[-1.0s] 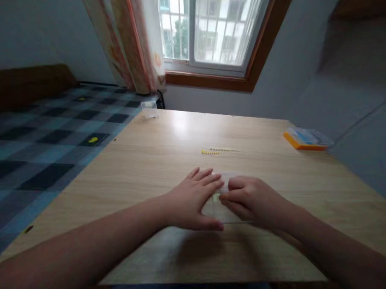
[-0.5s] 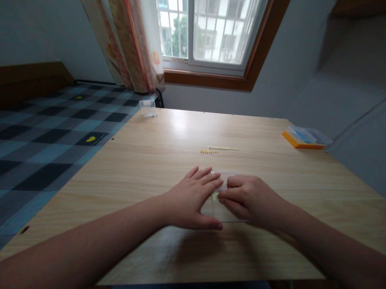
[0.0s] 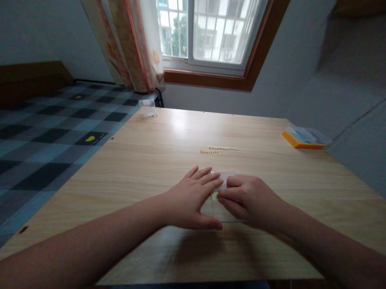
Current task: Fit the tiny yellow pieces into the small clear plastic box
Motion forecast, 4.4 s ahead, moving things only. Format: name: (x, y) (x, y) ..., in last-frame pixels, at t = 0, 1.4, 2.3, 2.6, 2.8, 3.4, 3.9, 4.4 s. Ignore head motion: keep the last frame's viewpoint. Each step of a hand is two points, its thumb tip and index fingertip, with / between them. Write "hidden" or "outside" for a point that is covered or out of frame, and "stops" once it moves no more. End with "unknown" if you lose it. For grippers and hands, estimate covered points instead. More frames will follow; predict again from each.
right hand: (223, 198)/(229, 205) (221, 207)/(227, 213) (224, 199)/(228, 206) (225, 199)/(229, 206) (225, 201)/(225, 207) (223, 203)/(223, 207) (223, 202)/(223, 207) (223, 152)/(220, 153)

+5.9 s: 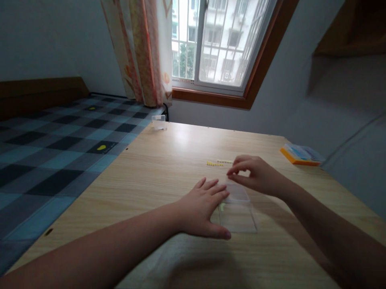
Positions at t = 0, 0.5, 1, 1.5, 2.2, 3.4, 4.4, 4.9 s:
tiny pale yellow bead: (227, 176) (228, 209) (228, 210) (226, 210) (226, 212) (226, 210) (223, 209) (223, 209)
right hand: (228, 175)/(227, 178) (234, 211)/(232, 213) (235, 212)/(233, 217) (233, 212)/(230, 218) (234, 215)/(232, 220) (234, 214)/(231, 218) (220, 159)/(219, 159) (222, 159)/(222, 160)

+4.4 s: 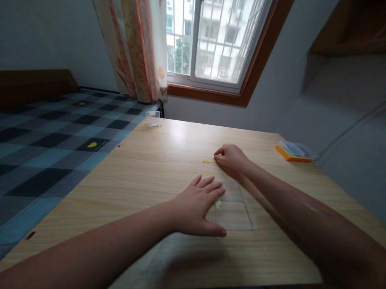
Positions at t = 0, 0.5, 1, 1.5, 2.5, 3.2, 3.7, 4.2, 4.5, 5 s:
tiny pale yellow bead: (215, 157) (216, 156) (227, 212) (226, 211) (222, 208) (222, 207) stops
right hand: (216, 156)/(215, 157) (218, 157)/(218, 158) (232, 210)/(230, 216) (230, 210)/(229, 217) (228, 208)/(226, 214) (227, 208)/(228, 215) (227, 208)/(229, 215) (241, 181)/(239, 186) (243, 165)/(238, 164) (237, 145)/(234, 141)

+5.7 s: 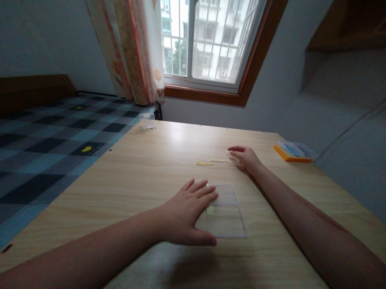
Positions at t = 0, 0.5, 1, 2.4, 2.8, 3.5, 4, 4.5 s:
tiny pale yellow bead: (231, 162) (230, 162) (229, 162) (219, 216) (222, 217) (220, 214) (214, 213) (212, 214)
right hand: (230, 154)/(227, 151) (229, 161)/(229, 160) (229, 161)/(229, 161) (225, 213)/(223, 218) (233, 214)/(226, 221) (231, 212)/(223, 217) (228, 215)/(217, 216) (227, 215)/(216, 218)

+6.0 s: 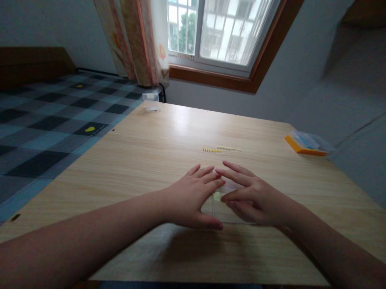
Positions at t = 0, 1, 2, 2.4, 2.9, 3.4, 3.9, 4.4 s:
right hand: (233, 201)/(221, 204) (233, 200)/(221, 202) (233, 201)/(222, 204) (231, 208)/(219, 209) (232, 205)/(220, 208) (232, 200)/(221, 202) (233, 199)/(223, 201) (231, 212)/(214, 209)

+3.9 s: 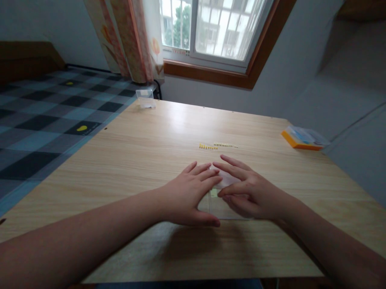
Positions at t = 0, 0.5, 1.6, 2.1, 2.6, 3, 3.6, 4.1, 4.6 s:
right hand: (229, 196)/(220, 199) (228, 209)/(211, 207) (224, 209)/(211, 207) (225, 210)/(211, 206) (228, 208)/(213, 204) (228, 206)/(214, 205) (224, 205)/(211, 200) (250, 160)/(239, 158) (235, 152)/(226, 148)

